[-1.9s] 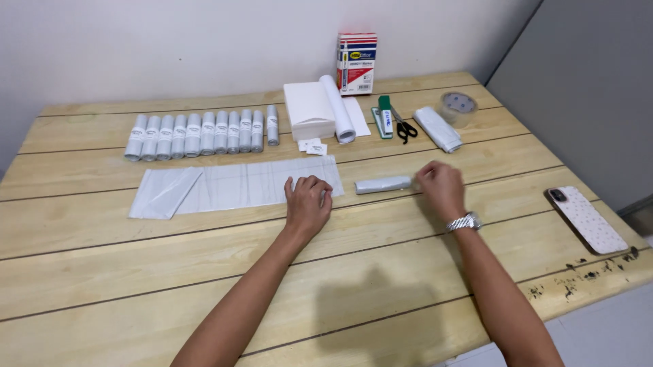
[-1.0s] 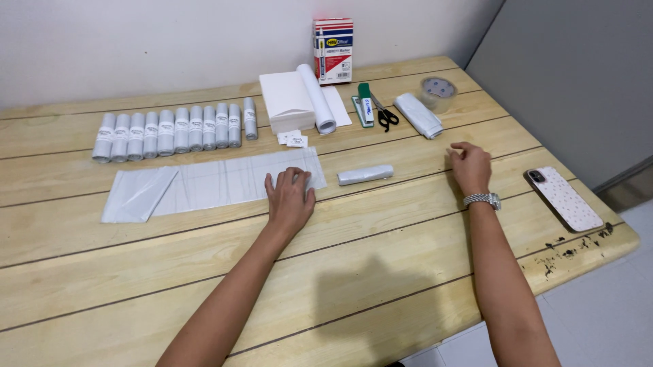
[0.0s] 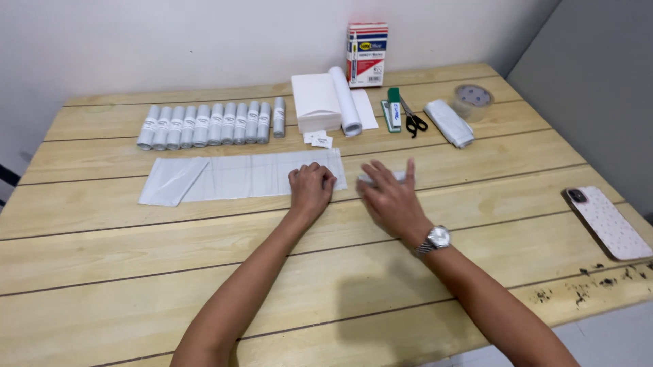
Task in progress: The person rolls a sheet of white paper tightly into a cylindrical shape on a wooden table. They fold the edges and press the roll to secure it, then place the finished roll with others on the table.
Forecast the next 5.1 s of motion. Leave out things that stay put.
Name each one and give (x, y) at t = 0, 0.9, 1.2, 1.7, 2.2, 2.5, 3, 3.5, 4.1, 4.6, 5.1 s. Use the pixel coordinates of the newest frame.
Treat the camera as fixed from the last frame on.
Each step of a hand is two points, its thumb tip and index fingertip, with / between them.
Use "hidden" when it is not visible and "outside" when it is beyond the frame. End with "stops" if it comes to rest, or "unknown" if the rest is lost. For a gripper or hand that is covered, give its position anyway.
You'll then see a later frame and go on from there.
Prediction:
long white plastic sheet: (243, 175) (245, 191) (280, 193) (326, 208) (310, 130) (309, 149) (311, 136) (314, 147) stops
small white plastic roll: (387, 177) (387, 177) (387, 177) (387, 177) (387, 177) (387, 177) (387, 177) (382, 172) (346, 186) (333, 200) (327, 198)
left hand: (333, 181)/(330, 181) (348, 212)/(342, 201) (286, 203)/(316, 208) (264, 141)/(257, 143) (284, 54)/(272, 42) (288, 70)/(283, 50) (298, 95)/(297, 70) (320, 208)/(326, 186) (336, 194)/(332, 175) (316, 206)/(320, 192) (307, 205)/(312, 192)
right hand: (362, 194)/(357, 186) (348, 207)/(344, 203) (375, 195)/(377, 196) (415, 306)/(419, 290) (331, 227)/(321, 224) (332, 235)/(323, 232) (357, 203)/(345, 197) (384, 174)/(376, 165) (352, 196)/(343, 174) (345, 202)/(336, 196) (351, 201)/(331, 192)

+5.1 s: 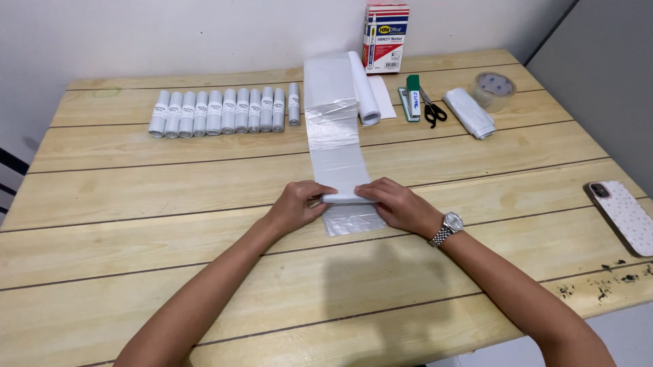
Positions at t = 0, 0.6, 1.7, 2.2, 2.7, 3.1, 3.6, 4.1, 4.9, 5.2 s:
small white plastic roll: (348, 197) (349, 206) (352, 220) (352, 223) (357, 222) (360, 223) (352, 224) (352, 223) (357, 220) (357, 220)
left hand: (329, 205)/(335, 192) (320, 210)/(334, 203) (333, 185)/(345, 171) (334, 185)/(347, 171) (348, 231)/(353, 225) (343, 232)/(347, 227) (331, 239)/(344, 220) (331, 240)/(344, 219) (342, 228)/(350, 218) (345, 228)/(353, 217)
right hand: (377, 203)/(357, 193) (381, 205)/(360, 205) (371, 221)/(360, 219) (371, 226)/(362, 222) (372, 227)/(363, 222) (385, 225)/(373, 214) (381, 224)/(371, 215) (380, 223)/(371, 216) (390, 228)/(371, 208) (381, 231)/(369, 211)

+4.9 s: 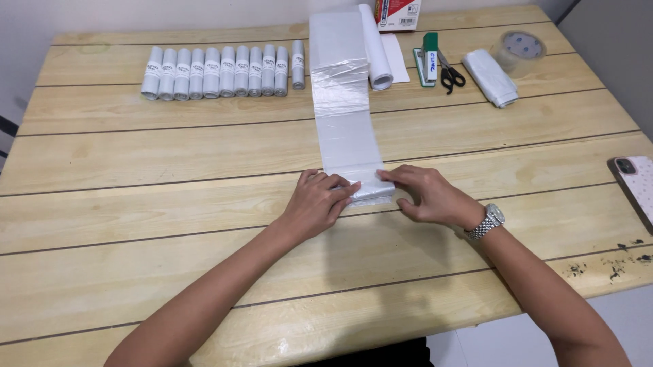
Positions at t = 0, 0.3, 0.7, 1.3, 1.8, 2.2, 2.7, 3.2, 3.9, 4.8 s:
small white plastic roll: (364, 191) (364, 191) (361, 195) (359, 195) (361, 186) (361, 187) (357, 195) (358, 194) (351, 193) (353, 190)
left hand: (349, 199)/(357, 188) (351, 199)/(360, 188) (343, 201)/(358, 190) (352, 216)/(358, 191) (353, 193)/(353, 185) (351, 198)/(352, 185) (343, 196)/(348, 186) (332, 190)/(351, 183) (329, 198)/(347, 188) (344, 195)/(345, 187)
right hand: (399, 200)/(380, 179) (390, 203)/(377, 181) (374, 207)/(381, 208) (372, 202)/(378, 205) (372, 196)/(371, 181) (374, 196)/(372, 182) (378, 196)/(374, 186) (384, 189)/(382, 184) (366, 198)/(364, 191) (367, 192)/(368, 186)

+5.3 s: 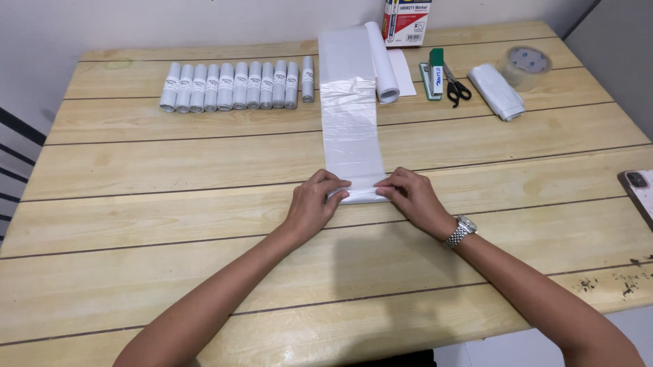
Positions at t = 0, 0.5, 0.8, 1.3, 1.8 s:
left hand: (346, 193)/(349, 185) (344, 186)/(338, 172) (342, 186)/(338, 168) (356, 200)/(356, 190) (343, 200)/(345, 192)
right hand: (378, 191)/(378, 188) (382, 182)/(388, 184) (380, 181)/(390, 186) (359, 197)/(358, 189) (370, 199)/(371, 191)

